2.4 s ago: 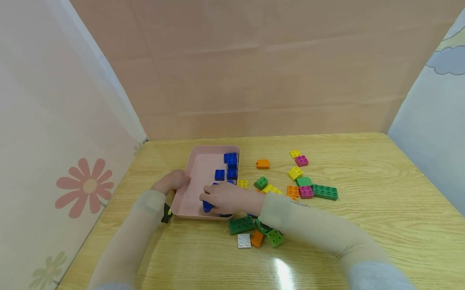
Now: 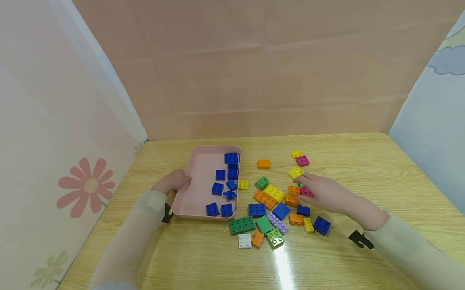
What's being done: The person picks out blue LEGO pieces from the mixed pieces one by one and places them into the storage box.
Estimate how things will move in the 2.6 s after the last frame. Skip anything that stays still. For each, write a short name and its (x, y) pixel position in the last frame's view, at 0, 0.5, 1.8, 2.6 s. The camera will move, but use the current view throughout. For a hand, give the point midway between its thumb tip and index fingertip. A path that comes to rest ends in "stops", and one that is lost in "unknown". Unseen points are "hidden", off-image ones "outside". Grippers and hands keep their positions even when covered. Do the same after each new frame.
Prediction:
small narrow blue brick: (303, 211) (303, 211) (304, 208) (291, 181)
right hand: (300, 193) (308, 208) (307, 212) (294, 186)

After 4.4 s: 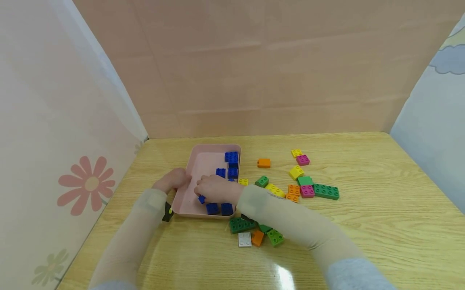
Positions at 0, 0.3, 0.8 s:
right hand: (204, 203) (204, 203) (211, 192)

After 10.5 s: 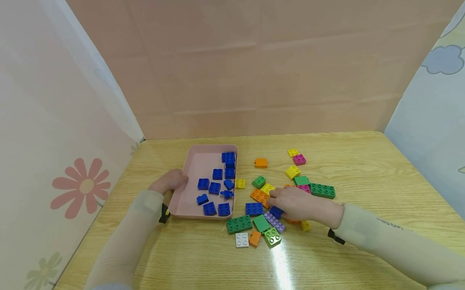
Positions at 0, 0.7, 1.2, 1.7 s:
blue smooth-sided brick: (277, 211) (277, 211) (276, 205) (261, 184)
right hand: (280, 214) (280, 215) (280, 209) (263, 188)

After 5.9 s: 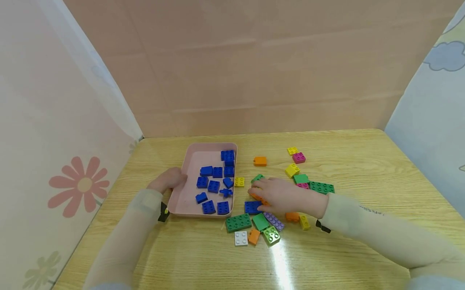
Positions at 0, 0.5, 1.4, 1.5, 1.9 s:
blue six-stud rectangular brick: (253, 208) (252, 207) (252, 205) (250, 202) (241, 189)
right hand: (257, 204) (252, 211) (251, 207) (250, 205) (240, 191)

